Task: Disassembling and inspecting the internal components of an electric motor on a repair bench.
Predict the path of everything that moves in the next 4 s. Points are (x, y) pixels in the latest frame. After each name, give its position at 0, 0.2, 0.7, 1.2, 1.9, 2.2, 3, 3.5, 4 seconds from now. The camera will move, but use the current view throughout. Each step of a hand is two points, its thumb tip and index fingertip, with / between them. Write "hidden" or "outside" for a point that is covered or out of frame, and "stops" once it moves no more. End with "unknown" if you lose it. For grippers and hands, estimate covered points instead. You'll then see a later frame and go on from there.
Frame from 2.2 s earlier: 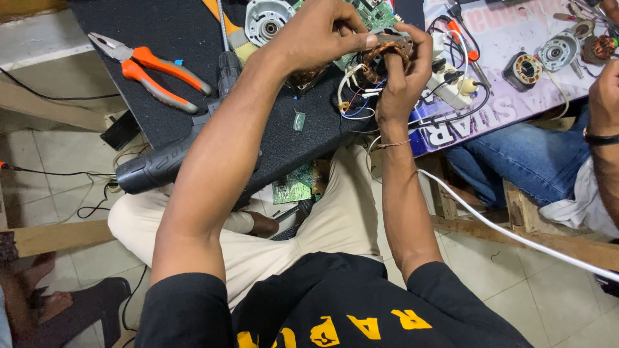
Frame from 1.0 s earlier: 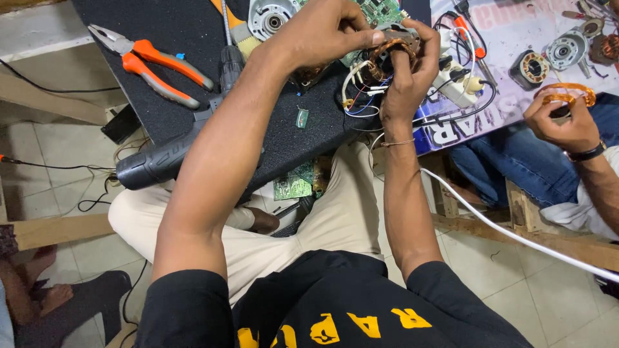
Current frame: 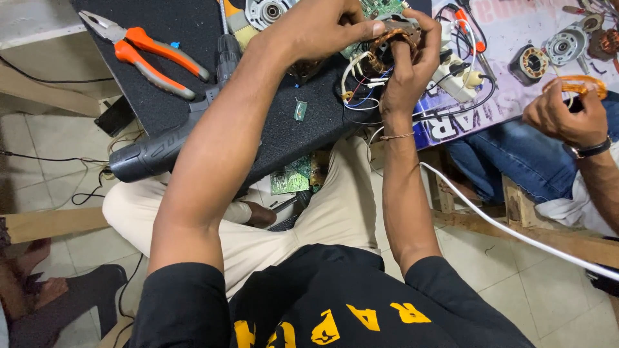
left hand: (380, 30)/(359, 40) (381, 31)/(358, 41) (381, 29)/(356, 39) (379, 30)/(358, 39) (380, 29)/(356, 39) (380, 30)/(354, 40) (380, 30)/(356, 40) (380, 32)/(354, 41) (379, 31)/(346, 39)

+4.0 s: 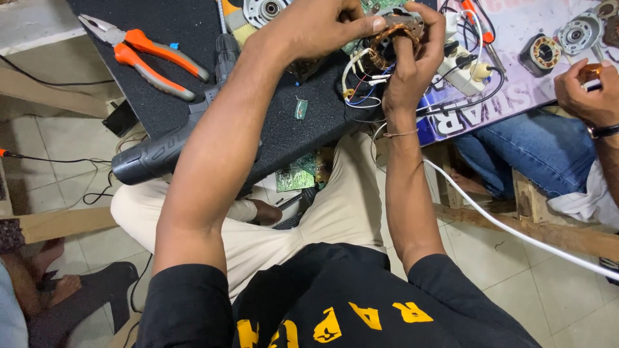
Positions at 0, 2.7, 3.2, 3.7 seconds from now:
right hand: (398, 34)/(409, 10) (401, 35)/(409, 20) stops

